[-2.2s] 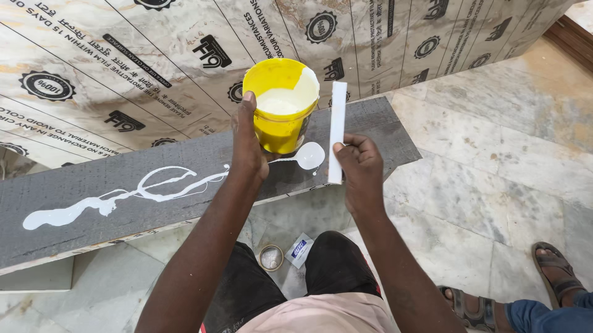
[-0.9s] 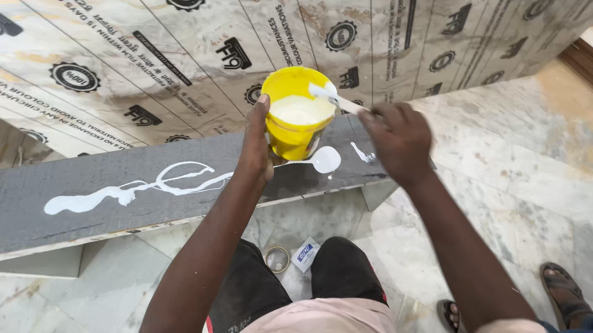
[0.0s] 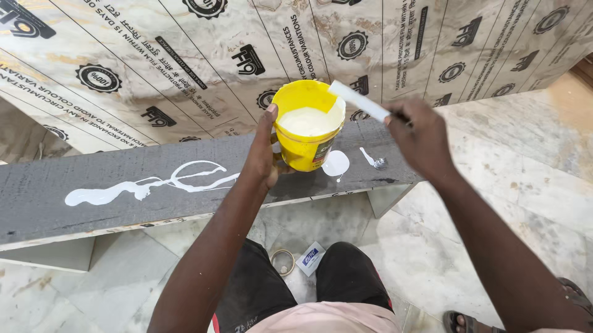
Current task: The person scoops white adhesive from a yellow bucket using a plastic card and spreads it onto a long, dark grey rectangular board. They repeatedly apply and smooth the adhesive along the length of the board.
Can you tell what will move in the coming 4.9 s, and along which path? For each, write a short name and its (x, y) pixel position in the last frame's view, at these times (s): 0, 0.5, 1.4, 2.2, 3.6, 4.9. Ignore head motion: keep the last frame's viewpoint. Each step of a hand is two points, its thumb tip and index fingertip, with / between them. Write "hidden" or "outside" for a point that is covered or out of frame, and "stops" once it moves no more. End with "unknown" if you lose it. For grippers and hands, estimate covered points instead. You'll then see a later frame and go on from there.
yellow adhesive bucket: (309, 123) (309, 123) (311, 124) (351, 131) (397, 243) (385, 241)
flat white stick: (367, 105) (356, 107) (389, 121) (438, 139) (430, 259) (392, 243)
left hand: (269, 110)/(275, 116) (273, 108)/(277, 111) (280, 112)/(282, 114) (315, 112)/(312, 116) (379, 232)/(374, 238) (291, 276)/(288, 259)
right hand: (387, 119)/(388, 110) (388, 111)/(374, 108) (414, 123)/(407, 112) (477, 143)/(464, 145) (423, 270)/(417, 268) (345, 260)/(347, 260)

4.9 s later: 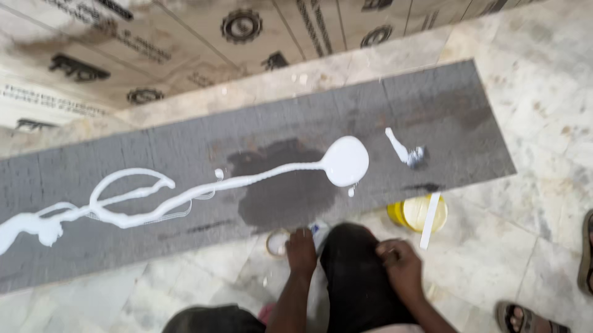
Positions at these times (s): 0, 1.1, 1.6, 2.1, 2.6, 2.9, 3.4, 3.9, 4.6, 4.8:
white plastic card with blue logo: (318, 231) (342, 265) (349, 286) (352, 287) (372, 290) (410, 254) (361, 162) (482, 120) (368, 127) (281, 135)
left hand: (310, 250)/(305, 232) (288, 314)/(304, 305) (314, 310)/(314, 310) outside/(321, 326) outside/(332, 331) outside/(380, 332) (305, 256)/(302, 237) (308, 256)/(309, 245) (287, 264)/(287, 254) (251, 285)/(249, 279)
right hand: (382, 250)/(383, 249) (346, 298)/(363, 292) outside/(346, 331) (360, 330)/outside outside/(389, 310) (404, 299)/(402, 281) (375, 191)/(361, 186) (506, 129)/(489, 134) (350, 150)/(373, 145) (243, 169)/(278, 162)

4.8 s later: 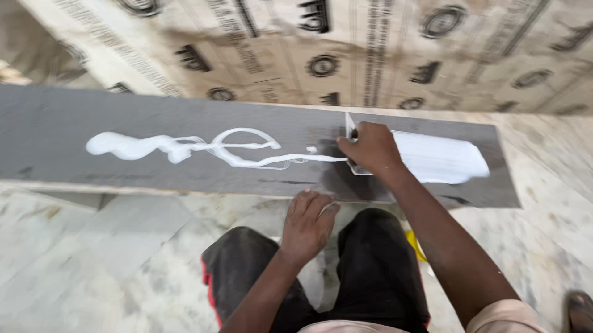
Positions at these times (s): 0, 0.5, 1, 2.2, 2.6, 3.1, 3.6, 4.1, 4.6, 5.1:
white plastic card with blue logo: (351, 137) (172, 121) (265, 144) (292, 167) (401, 182) (496, 179) (487, 216) (479, 221) (447, 179) (385, 197)
left hand: (330, 214)/(334, 205) (186, 183)/(184, 194) (222, 191)/(227, 196) (269, 204)/(300, 202) (280, 201)/(300, 202) (283, 204)/(296, 204) (288, 204)/(302, 206) stops
right hand: (339, 141)/(357, 146) (187, 135)/(190, 127) (286, 139)/(268, 146) (309, 159)/(300, 158) (421, 188)/(407, 183) (513, 184)/(504, 175) (512, 228)/(495, 215) (488, 242)/(480, 222) (447, 201)/(450, 196) (391, 223)/(391, 206)

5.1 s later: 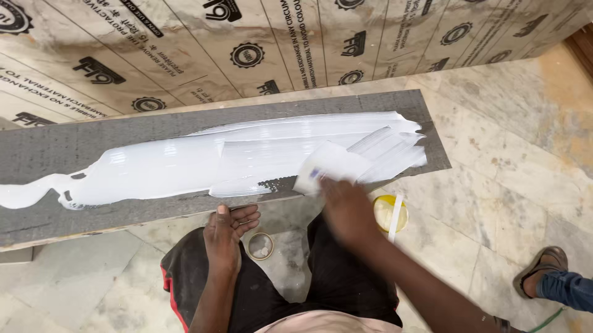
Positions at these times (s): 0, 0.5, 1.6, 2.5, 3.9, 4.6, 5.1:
white plastic card with blue logo: (316, 175) (321, 204) (211, 160) (286, 183) (298, 209) (291, 149) (112, 153)
left hand: (220, 206)/(239, 204) (221, 207)/(242, 206) (195, 210)/(215, 205) (175, 209)/(198, 206) (178, 211)/(201, 211) (176, 211)/(199, 210) (173, 201)/(194, 202)
right hand: (326, 199)/(324, 183) (336, 217)/(332, 202) (234, 159)/(223, 151) (305, 202)/(291, 184) (307, 232)/(298, 208) (309, 143)/(298, 142) (140, 151)/(121, 148)

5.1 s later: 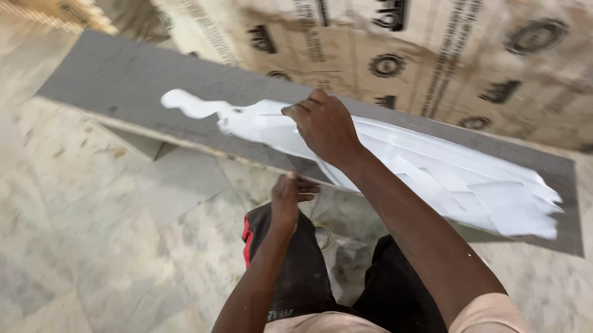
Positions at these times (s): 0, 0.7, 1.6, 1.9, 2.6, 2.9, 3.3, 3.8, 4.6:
white plastic card with blue logo: (281, 114) (298, 136) (338, 166) (332, 180) (335, 152) (263, 172) (346, 130) (187, 81) (62, 44)
left hand: (290, 171)/(302, 179) (233, 138)/(241, 142) (232, 138)/(244, 141) (233, 137)/(244, 141) (234, 139)/(245, 149) (232, 148)/(244, 158) (197, 149)/(215, 157) (136, 127)/(147, 129) (125, 114)/(137, 121)
right hand: (300, 121)/(288, 113) (323, 142)/(311, 130) (361, 178)/(346, 163) (355, 193)/(338, 181) (353, 167)/(353, 160) (286, 197)/(283, 180) (347, 140)/(352, 137) (185, 84)/(196, 88) (60, 57)/(79, 51)

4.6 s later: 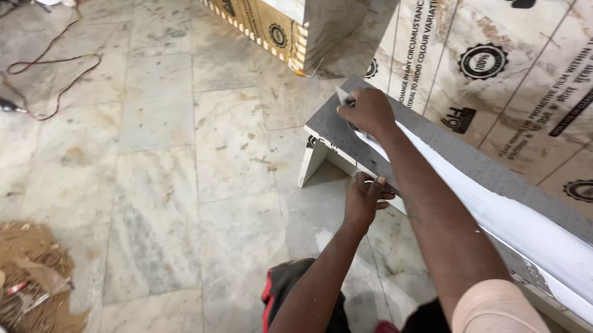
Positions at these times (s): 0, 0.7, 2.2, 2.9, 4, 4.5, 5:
white plastic card with blue logo: (344, 100) (412, 171) (479, 210) (588, 299) (366, 144) (366, 173) (372, 161)
left hand: (381, 176)/(377, 181) (356, 166)/(362, 175) (347, 170)/(349, 176) (345, 173)/(347, 177) (331, 163)/(337, 166) (322, 158)/(311, 144) (321, 142)/(295, 129)
right hand: (340, 110)/(350, 107) (437, 173)/(418, 171) (500, 235)/(504, 226) outside (387, 147)/(387, 146) (388, 190)/(377, 175) (396, 172)/(383, 158)

